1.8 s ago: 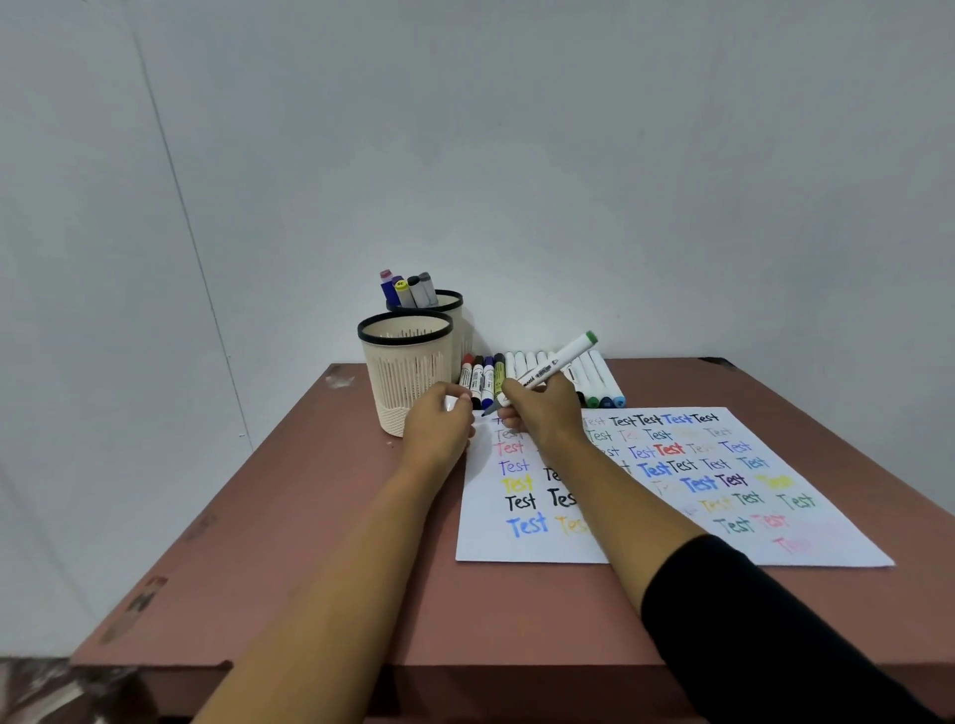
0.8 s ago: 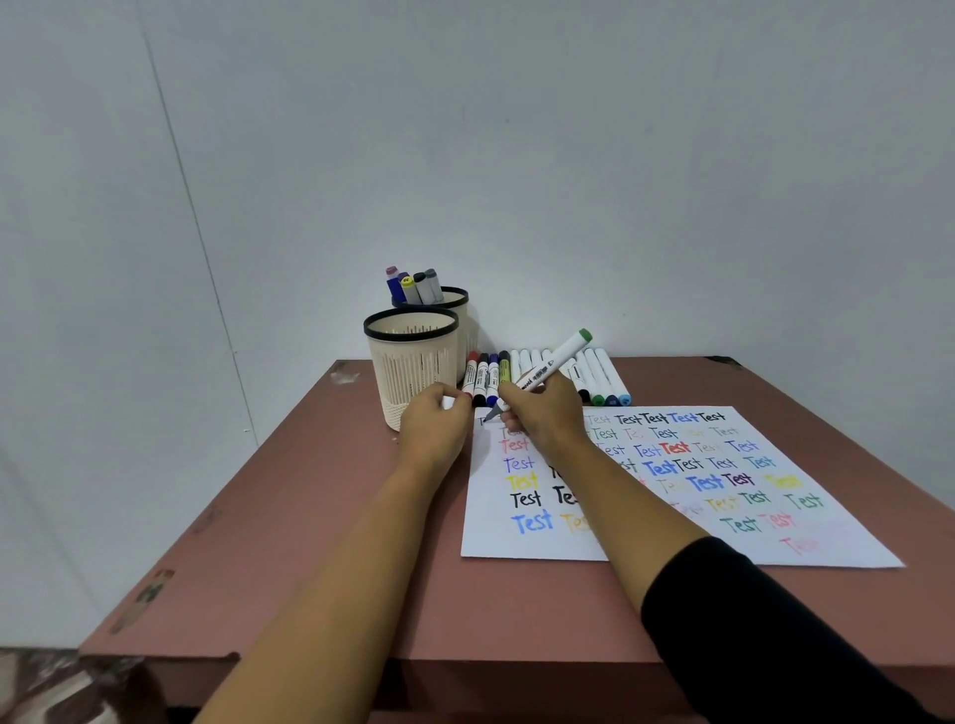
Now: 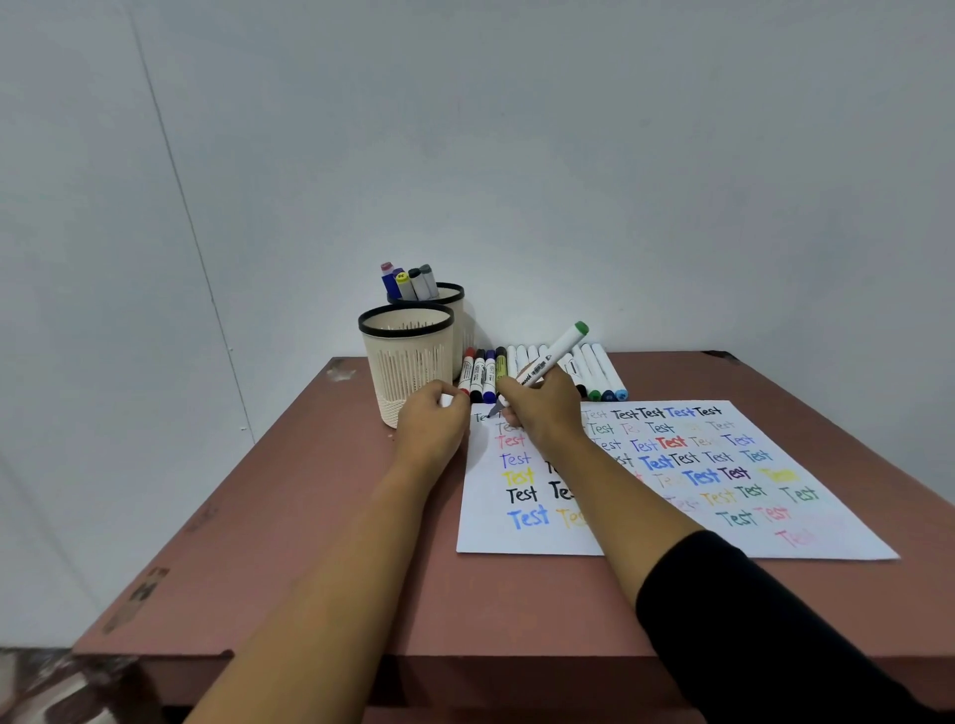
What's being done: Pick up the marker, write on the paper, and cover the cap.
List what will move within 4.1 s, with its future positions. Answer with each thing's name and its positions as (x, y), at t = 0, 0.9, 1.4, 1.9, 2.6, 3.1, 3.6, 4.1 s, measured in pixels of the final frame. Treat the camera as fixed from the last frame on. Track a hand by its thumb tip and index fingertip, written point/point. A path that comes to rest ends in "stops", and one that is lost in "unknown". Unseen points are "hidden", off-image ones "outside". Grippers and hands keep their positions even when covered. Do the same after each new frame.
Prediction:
white marker with green ends: (540, 367) (545, 364) (585, 334) (614, 361) (598, 368) (585, 376) (575, 365) (490, 256)
white marker cap with green end: (446, 400) (448, 400) (462, 394) (503, 407) (526, 401) (513, 399) (508, 371) (445, 213)
left hand: (460, 397)/(471, 402) (463, 396)/(474, 401) (471, 384)/(482, 382) (511, 403)/(505, 365) (526, 394)/(525, 388) (524, 385)/(519, 399) (521, 364)/(523, 370) (458, 203)/(452, 208)
right hand: (503, 382)/(515, 386) (510, 377)/(522, 381) (541, 340)/(545, 336) (569, 371)/(569, 371) (550, 384)/(548, 387) (544, 384)/(535, 386) (545, 362)/(538, 369) (544, 402)/(558, 440)

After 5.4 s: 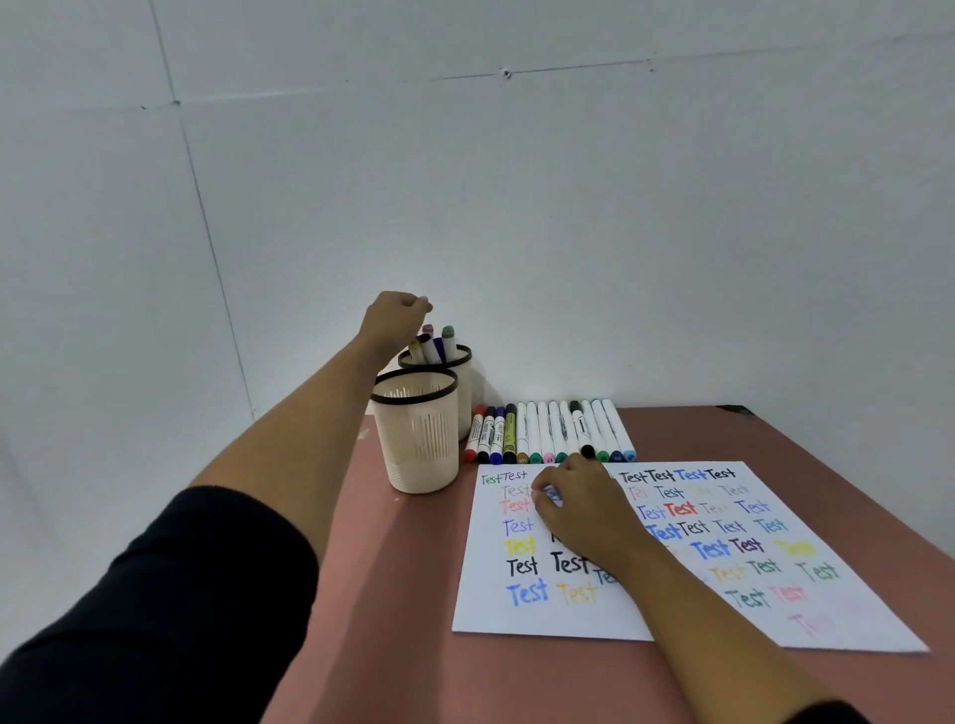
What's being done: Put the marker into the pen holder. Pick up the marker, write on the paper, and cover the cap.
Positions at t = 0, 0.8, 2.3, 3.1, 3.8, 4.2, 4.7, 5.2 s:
white marker with light blue ends: (619, 428) (619, 428) (596, 404) (582, 453) (617, 436) (594, 413) (541, 439) (541, 439)
white marker cap with light blue end: hidden hidden (539, 416) (528, 475) (486, 468) (449, 465) stops
left hand: (421, 299)/(431, 310) (522, 458)/(518, 476) (509, 463)/(511, 442) (545, 481)/(534, 479) (514, 457)/(500, 468) (467, 452)/(472, 474) stops
right hand: (534, 480)/(530, 474) (561, 441)/(556, 450) (645, 384)/(630, 381) (546, 445)/(550, 460) (593, 415)/(586, 431) (549, 421)/(559, 425) (510, 446)/(519, 456) (507, 446)/(517, 455)

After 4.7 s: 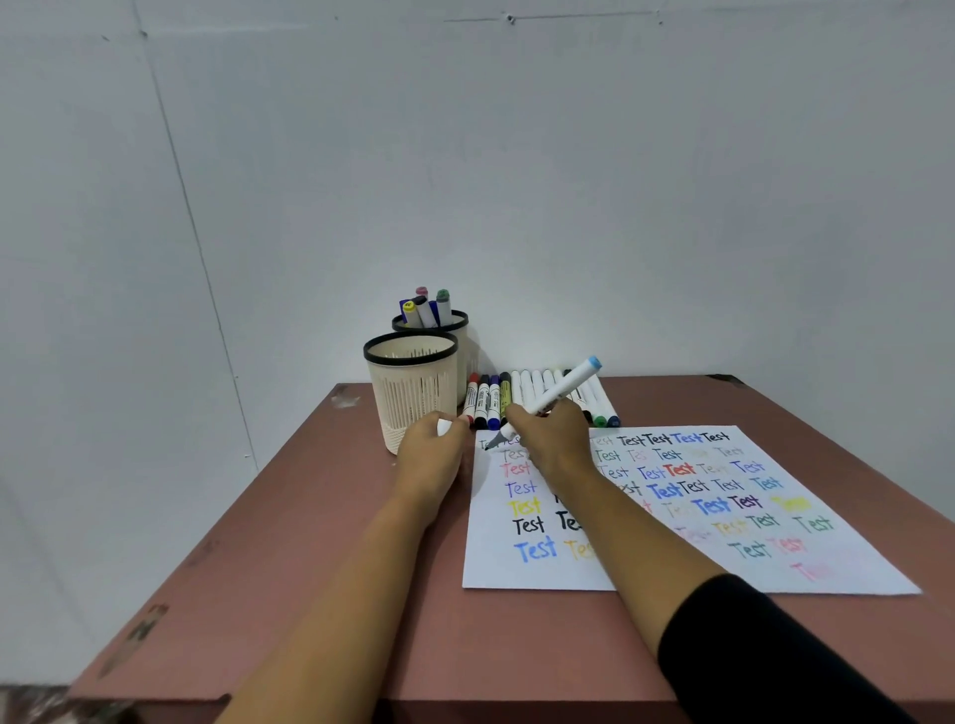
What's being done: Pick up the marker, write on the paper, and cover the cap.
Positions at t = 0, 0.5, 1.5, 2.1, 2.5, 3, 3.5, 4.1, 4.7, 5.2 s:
white marker with light blue ends: (545, 402) (545, 401) (553, 400) (558, 400) (558, 398) (573, 397) (598, 388) (567, 391) (565, 399) (550, 391)
white marker cap with light blue end: (445, 427) (445, 425) (449, 426) (449, 426) (449, 427) (456, 426) (473, 429) (494, 433) (508, 425) (484, 409)
left hand: (461, 417)/(467, 440) (463, 416)/(468, 438) (466, 416)/(471, 436) (467, 416)/(470, 439) (468, 417)/(471, 438) (479, 411)/(478, 431) (475, 410)/(493, 403) (509, 419)/(510, 423) (504, 413)/(512, 447) (501, 402)/(506, 412)
right hand: (511, 410)/(521, 419) (508, 410)/(519, 418) (518, 407)/(530, 417) (523, 402)/(532, 413) (523, 403)/(528, 412) (536, 400)/(544, 407) (556, 384)/(570, 396) (526, 399)/(537, 408) (511, 405)/(526, 416) (513, 380)/(515, 395)

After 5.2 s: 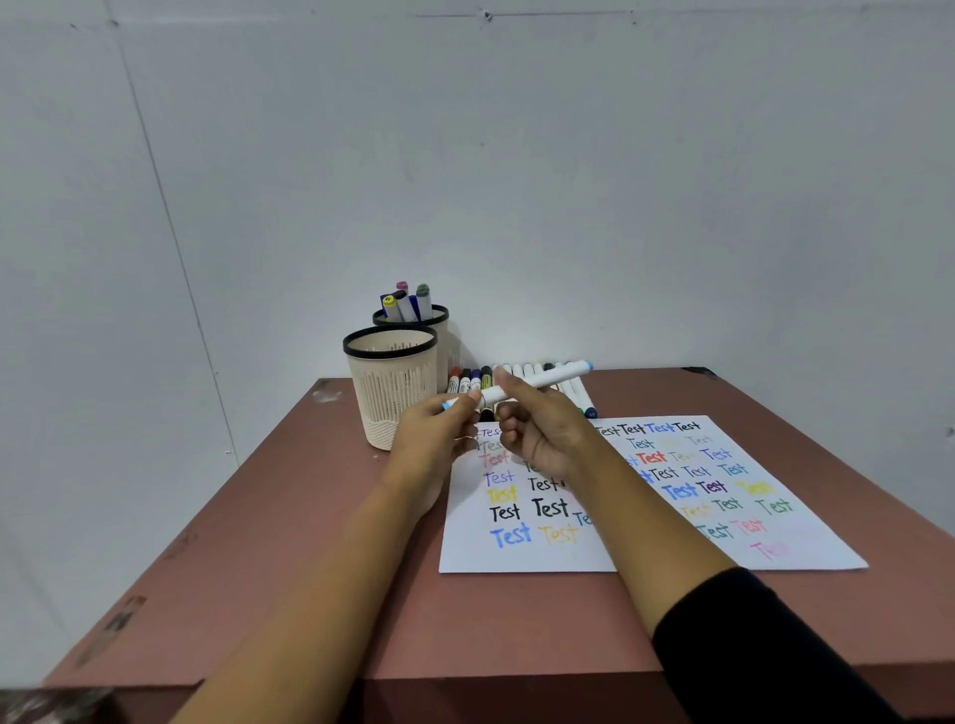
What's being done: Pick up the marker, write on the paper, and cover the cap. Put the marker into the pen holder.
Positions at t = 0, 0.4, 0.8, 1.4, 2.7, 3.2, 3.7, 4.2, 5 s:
white marker with light blue ends: (527, 384) (480, 337) (381, 227) (428, 295) stops
white marker with dark blue ends: (579, 393) (579, 393) (579, 393) (579, 393) hidden hidden (594, 364) (552, 385) (539, 406)
white marker cap with light blue end: (463, 402) (428, 323) (342, 176) (424, 278) (432, 288) stops
white marker cap with dark blue end: hidden hidden hidden hidden hidden hidden (585, 354) (506, 391) (482, 433)
left hand: (479, 394)/(483, 404) (443, 315)/(441, 320) (356, 183)/(335, 160) (415, 278)/(426, 270) (461, 420)/(479, 413) (456, 423)/(477, 419) (463, 420)/(482, 417) (486, 434)/(482, 395) (504, 424)/(493, 404)
right hand: (491, 373)/(492, 387) (536, 395)/(525, 408) (508, 415)/(509, 425) (504, 411)/(502, 418) (574, 380)/(563, 393) (599, 402)/(601, 399) (603, 376)/(606, 389) (589, 366)/(579, 383) (525, 407)/(518, 408)

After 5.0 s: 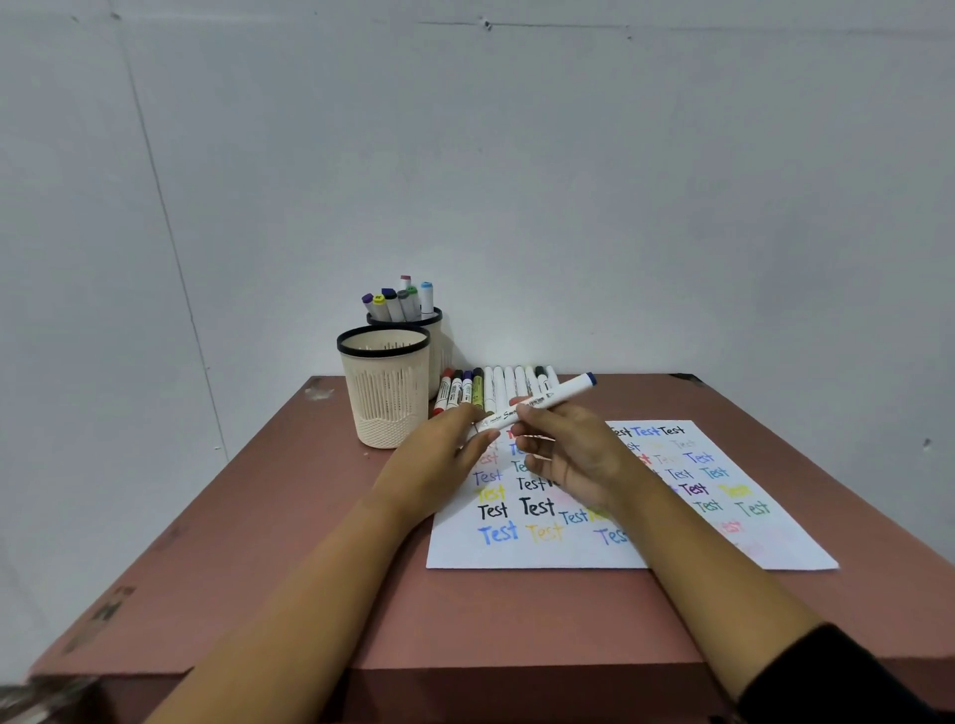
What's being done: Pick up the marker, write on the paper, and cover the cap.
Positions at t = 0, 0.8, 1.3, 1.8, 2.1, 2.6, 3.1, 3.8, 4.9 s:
white marker with dark blue ends: (528, 408) (542, 447) (538, 411) (542, 400) (572, 394) (526, 375) (509, 403) (508, 405) (514, 400)
white marker cap with dark blue end: (472, 433) (491, 434) (484, 431) (460, 440) (425, 424) (416, 423) (411, 422) hidden hidden
left hand: (493, 425)/(483, 405) (494, 444)/(490, 430) (499, 429)/(491, 425) (502, 432)/(484, 415) (440, 413)/(450, 424) (431, 416)/(443, 425) stops
right hand: (514, 408)/(507, 409) (505, 411)/(520, 461) (513, 405)/(504, 414) (530, 384)/(516, 399) (539, 392)/(543, 394) (482, 398)/(487, 394) (466, 427)/(468, 428) (465, 427)/(470, 430) (472, 420)/(480, 425)

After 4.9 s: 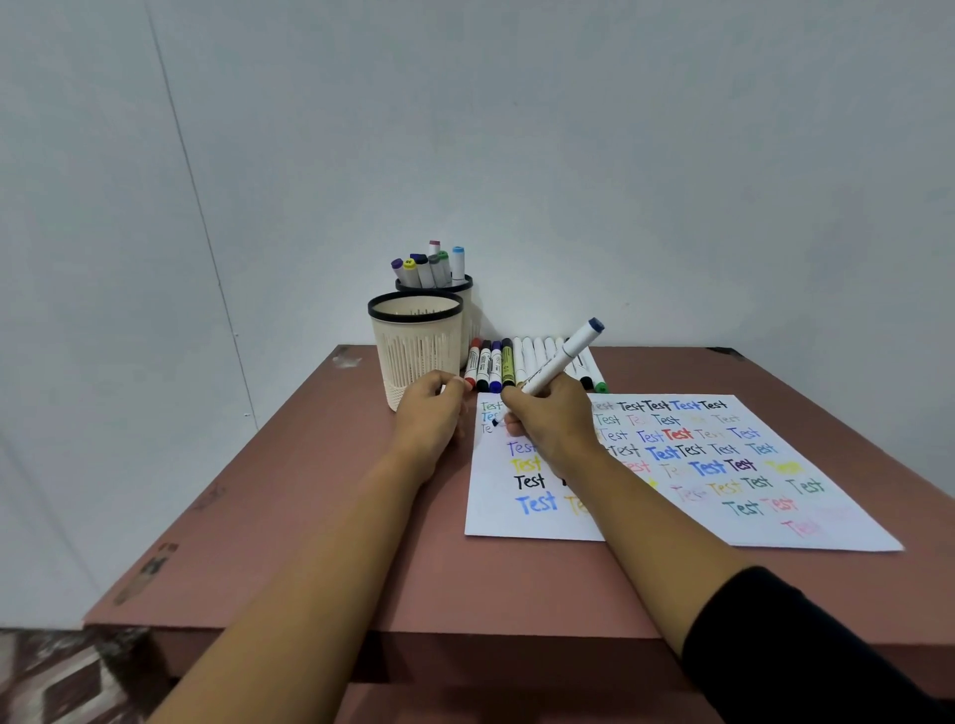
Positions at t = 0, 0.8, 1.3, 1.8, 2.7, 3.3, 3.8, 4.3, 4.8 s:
white marker with dark blue ends: (551, 369) (552, 365) (556, 366) (592, 362) (564, 358) (555, 354) (553, 360) (498, 335) (420, 180)
white marker cap with dark blue end: hidden hidden hidden (467, 387) (486, 385) (495, 386) (495, 391) (445, 294) (390, 118)
left hand: (458, 385)/(471, 391) (460, 383)/(473, 392) (460, 380)/(476, 390) (476, 383)/(474, 360) (497, 383)/(501, 377) (496, 367)/(499, 403) (499, 373)/(504, 402) (465, 301)/(468, 304) (401, 131)/(387, 107)
right hand: (506, 389)/(515, 394) (508, 390)/(519, 398) (513, 386)/(523, 390) (540, 357)/(544, 362) (515, 353)/(516, 367) (508, 352)/(506, 368) (504, 360)/(503, 376) (569, 370)/(551, 383) (524, 397)/(519, 404)

